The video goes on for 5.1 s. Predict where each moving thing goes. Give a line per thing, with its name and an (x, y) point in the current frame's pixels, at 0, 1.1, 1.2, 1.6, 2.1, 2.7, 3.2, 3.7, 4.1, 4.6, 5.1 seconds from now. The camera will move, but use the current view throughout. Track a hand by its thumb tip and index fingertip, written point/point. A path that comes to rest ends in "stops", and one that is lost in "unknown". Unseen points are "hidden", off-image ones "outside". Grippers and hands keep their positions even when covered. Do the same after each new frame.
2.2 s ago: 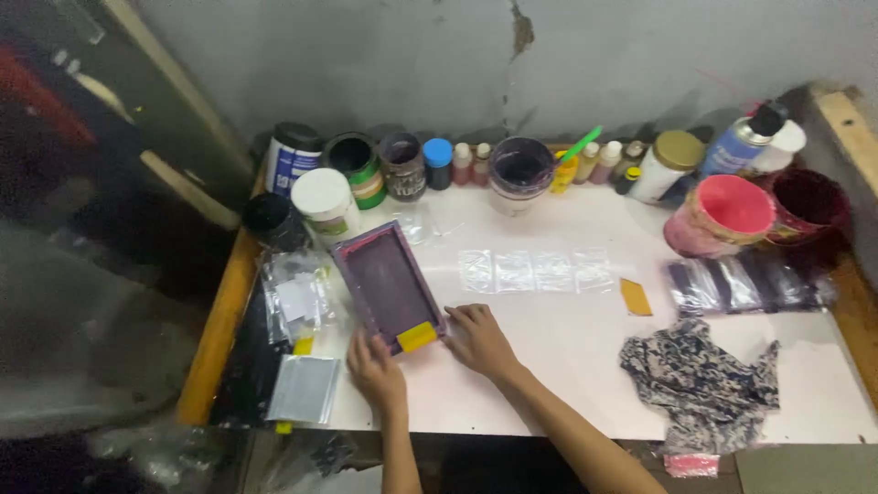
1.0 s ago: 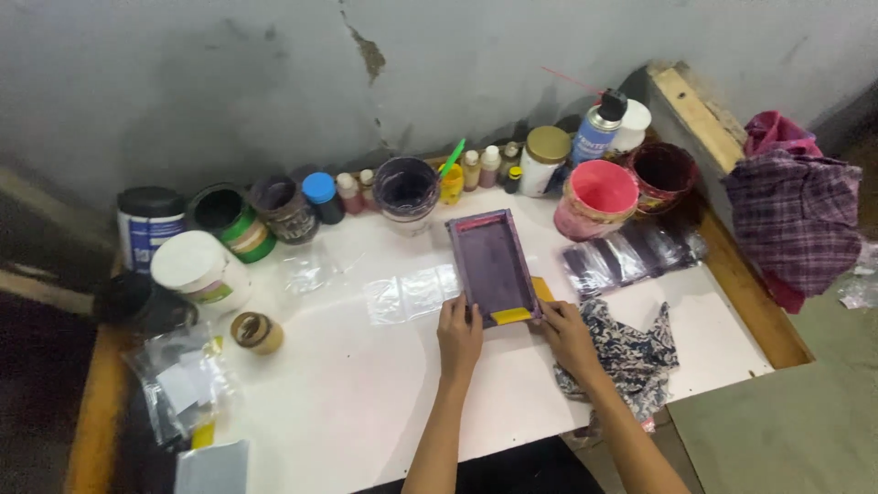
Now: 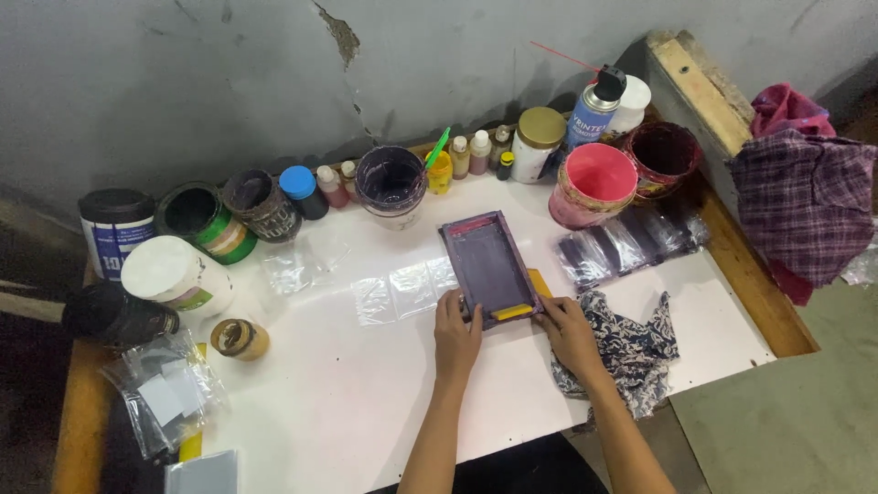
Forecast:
yellow squeegee: (513, 313) (510, 307) (508, 305) (510, 292) (482, 243) (485, 269) (496, 299) (476, 238) (478, 255) (493, 295) (503, 302)
left hand: (476, 306)/(460, 290) (518, 323)/(465, 267) (517, 323)/(464, 267) (518, 323)/(464, 267) (522, 327)/(463, 267) (516, 325)/(463, 268) (517, 323)/(464, 268) (519, 323)/(462, 266) (519, 325)/(462, 267) (514, 329)/(463, 267) (516, 322)/(465, 266)
right hand: (538, 316)/(536, 296) (510, 313)/(504, 307) (509, 311)/(504, 306) (508, 295)/(506, 292) (481, 245)/(478, 240) (492, 276)/(486, 274) (504, 307)/(497, 301) (480, 241)/(473, 234) (485, 263)/(475, 258) (507, 313)/(489, 298) (507, 307)/(505, 306)

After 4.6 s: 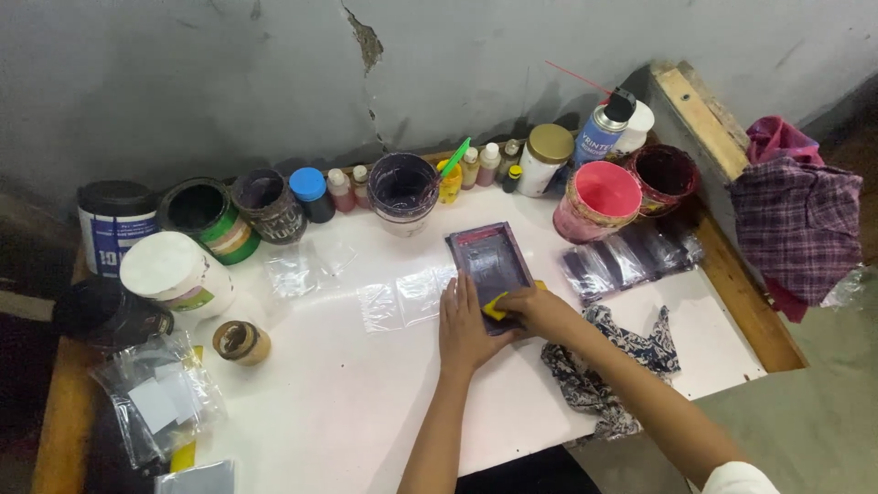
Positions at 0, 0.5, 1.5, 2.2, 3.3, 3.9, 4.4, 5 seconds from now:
yellow squeegee: (498, 306) (507, 314) (488, 251) (501, 297) (493, 260) (512, 313) (488, 257) (488, 280)
right hand: (511, 324)/(494, 309) (511, 318)/(509, 318) (490, 252)/(484, 247) (509, 308)/(498, 301) (506, 263)/(495, 262) (521, 327)/(512, 315) (492, 259)/(483, 259) (506, 290)/(488, 281)

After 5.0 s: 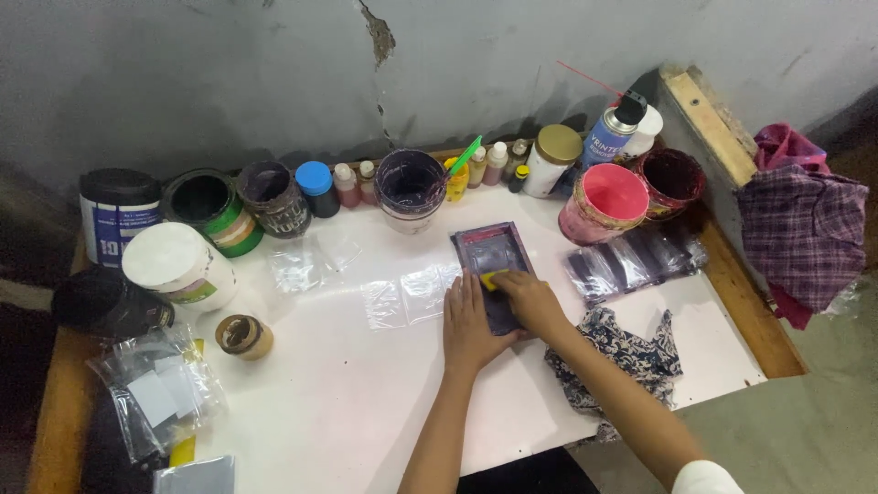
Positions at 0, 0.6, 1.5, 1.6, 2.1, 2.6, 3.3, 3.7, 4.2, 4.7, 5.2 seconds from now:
yellow squeegee: (492, 280) (504, 285) (489, 263) (491, 268) (505, 303) (505, 304) (489, 252) (496, 279) (514, 316) (488, 255) (499, 300)
left hand: (530, 336)/(476, 277) (530, 336)/(475, 275) (531, 335)/(476, 275) (530, 336)/(475, 276) (526, 335)/(475, 278) (479, 285)/(471, 260) stops
right hand: (510, 290)/(492, 280) (516, 290)/(502, 291) (493, 263)/(489, 262) (495, 266)/(490, 267) (514, 335)/(505, 305) (516, 307)/(503, 305) (497, 252)/(486, 251) (510, 278)/(496, 277) (527, 319)/(508, 314) (497, 255)/(485, 255) (512, 302)/(494, 298)

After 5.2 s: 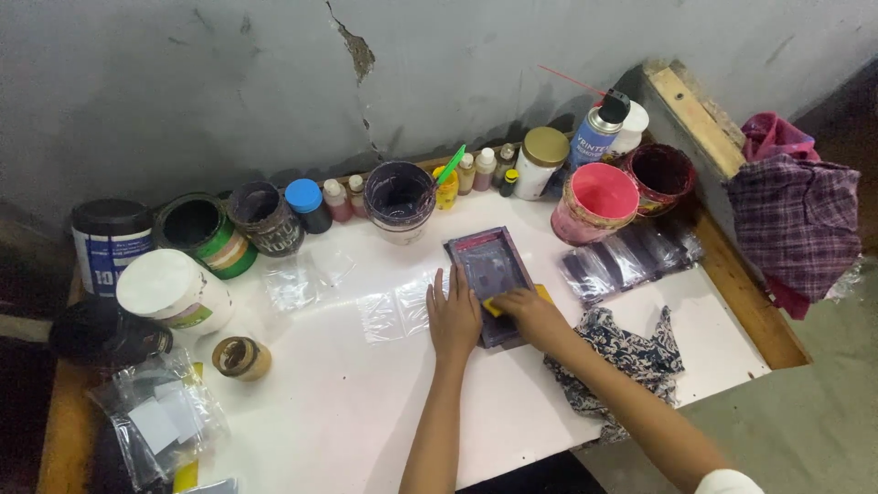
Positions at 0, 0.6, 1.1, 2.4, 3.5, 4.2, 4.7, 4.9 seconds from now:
yellow squeegee: (495, 306) (483, 263) (489, 298) (498, 294) (523, 328) stops
left hand: (471, 292)/(462, 267) (471, 292)/(463, 266) (471, 291)/(462, 266) (471, 292)/(461, 266) (445, 303)/(440, 290) (437, 314)/(430, 300) stops
right hand: (508, 307)/(491, 304) (487, 264)/(478, 264) (502, 297)/(482, 296) (513, 294)/(497, 293) (533, 293)/(540, 284) (529, 300)/(535, 296) stops

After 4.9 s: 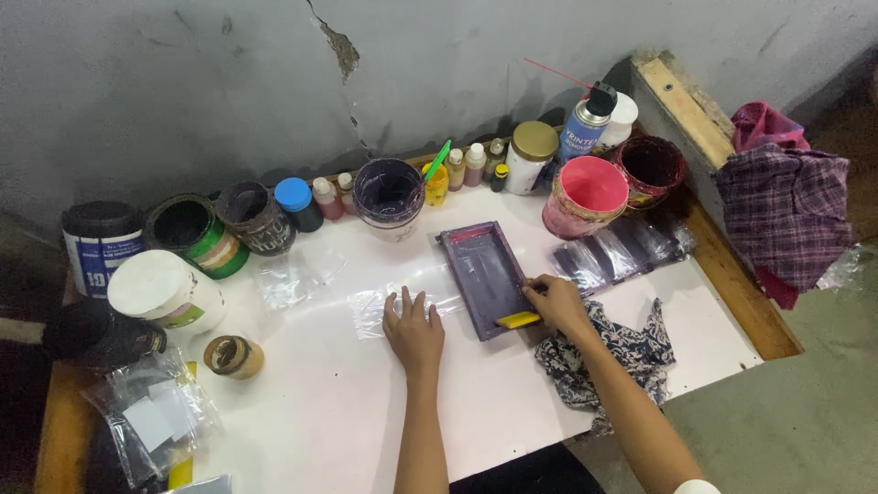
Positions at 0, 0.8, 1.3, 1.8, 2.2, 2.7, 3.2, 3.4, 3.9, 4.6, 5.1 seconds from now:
purple screen-printing frame: (490, 281) (491, 280) (454, 290) stops
yellow squeegee: (517, 320) (519, 318) (480, 333) (471, 337) (472, 336) (472, 338) (468, 333) (465, 327) (468, 318) (437, 271) (448, 305)
left hand: (429, 309)/(422, 295) (429, 309)/(423, 296) (418, 295)/(414, 295) (421, 302)/(413, 296) (423, 303)/(412, 296) (442, 340)/(420, 299) (479, 342)/(419, 293) (481, 343)/(420, 294) (483, 341)/(419, 294) (481, 342)/(418, 295) (474, 343)/(420, 297)
right hand: (524, 291)/(528, 288) (527, 291)/(530, 287) (490, 302)/(493, 298) (486, 306)/(489, 303) (484, 305)/(489, 303) (483, 322)/(488, 300) (474, 340)/(468, 330) (470, 343)/(468, 328) (470, 318)/(466, 319) (445, 275)/(438, 271) (464, 311)/(451, 308)

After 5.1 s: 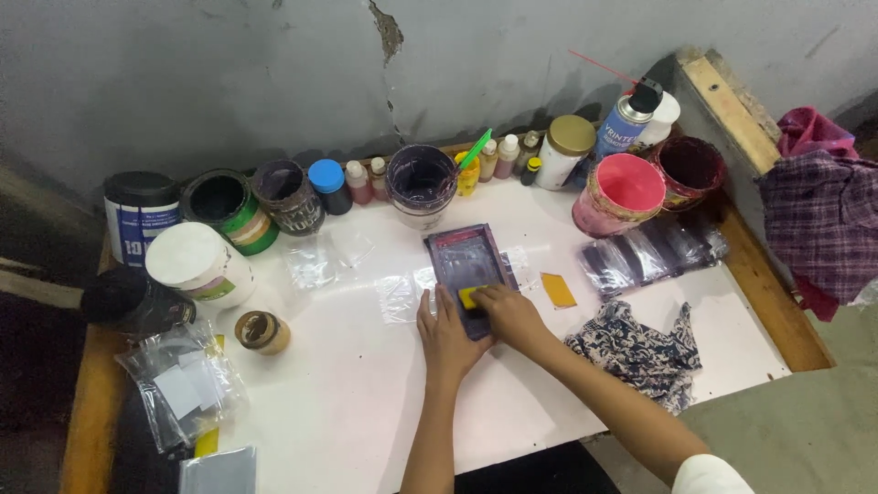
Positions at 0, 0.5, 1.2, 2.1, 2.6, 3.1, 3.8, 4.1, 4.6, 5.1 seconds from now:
yellow squeegee: (472, 296) (470, 266) (466, 283) (454, 249) (461, 286) (486, 313) (471, 268) (479, 291) (489, 323) (461, 251)
right hand: (488, 304)/(474, 299) (480, 270)/(473, 269) (480, 285)/(466, 282) (462, 252)/(453, 251) (474, 284)/(459, 285) (493, 319)/(482, 312) (484, 266)/(470, 264) (493, 295)/(478, 287) (509, 332)/(491, 319) (468, 256)/(460, 254)

